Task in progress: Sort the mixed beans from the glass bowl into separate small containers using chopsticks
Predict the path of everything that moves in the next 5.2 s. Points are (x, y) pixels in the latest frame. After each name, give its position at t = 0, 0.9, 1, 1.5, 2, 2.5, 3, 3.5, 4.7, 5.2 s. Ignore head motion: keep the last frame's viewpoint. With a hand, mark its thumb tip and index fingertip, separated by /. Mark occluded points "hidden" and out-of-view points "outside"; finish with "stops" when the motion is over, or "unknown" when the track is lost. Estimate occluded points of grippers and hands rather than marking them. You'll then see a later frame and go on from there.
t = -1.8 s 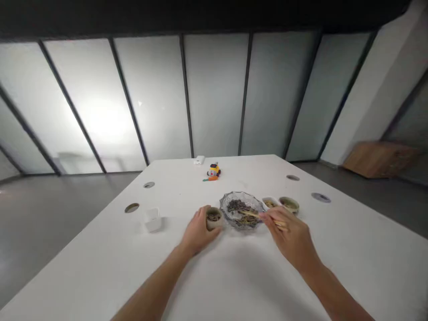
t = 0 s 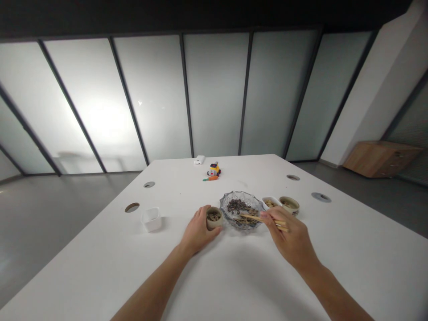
pair of wooden chopsticks: (263, 220) (265, 222) (265, 222) (266, 220) (268, 219) (266, 223) (258, 229) (258, 227) (263, 221) (263, 221)
right hand: (263, 214)/(262, 222) (266, 213)/(266, 224) (267, 213)/(265, 223) (272, 214)/(268, 222) (274, 214)/(267, 218) (275, 215)/(268, 223) (261, 228)/(258, 233) (262, 227)/(258, 231) (262, 217)/(260, 223) (261, 217)/(261, 224)

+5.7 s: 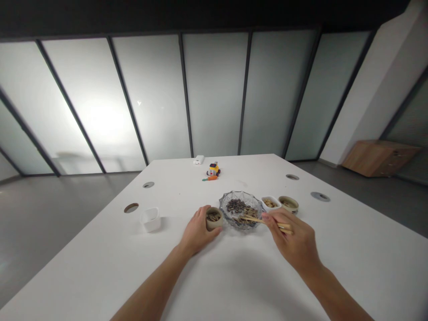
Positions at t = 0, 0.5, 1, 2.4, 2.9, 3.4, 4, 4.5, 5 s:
pair of wooden chopsticks: (266, 223) (263, 223) (263, 223) (265, 223) (262, 222) (257, 224) (266, 218) stops

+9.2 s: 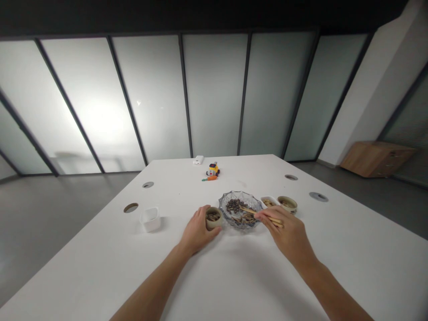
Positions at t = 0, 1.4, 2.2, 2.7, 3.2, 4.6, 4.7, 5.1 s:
right hand: (259, 216)/(258, 217) (255, 220)/(255, 225) (265, 215)/(260, 218) (267, 212)/(266, 218) (267, 212)/(266, 218) (258, 218)/(256, 222) (258, 217)/(256, 221) (264, 219)/(259, 223)

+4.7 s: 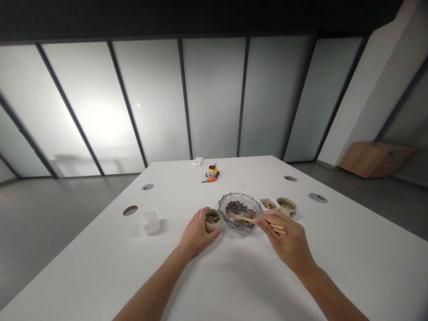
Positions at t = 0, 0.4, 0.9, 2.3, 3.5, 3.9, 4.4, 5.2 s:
pair of wooden chopsticks: (258, 223) (256, 223) (259, 222) (269, 221) (262, 222) (262, 222) (255, 227) (264, 222)
right hand: (258, 219)/(255, 223) (264, 221)/(259, 225) (260, 219)/(258, 224) (274, 213)/(269, 220) (263, 217)/(262, 220) (262, 217)/(261, 222) (262, 222)/(259, 227) (262, 216)/(263, 224)

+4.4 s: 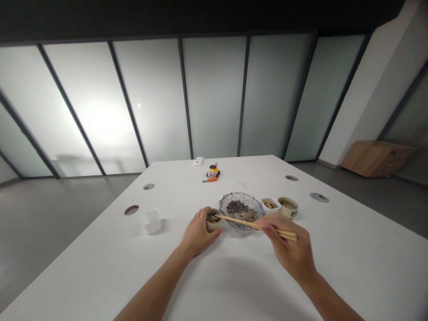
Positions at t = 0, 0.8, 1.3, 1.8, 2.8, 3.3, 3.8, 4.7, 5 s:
pair of wooden chopsticks: (256, 226) (265, 222) (267, 220) (255, 224) (258, 224) (256, 223) stops

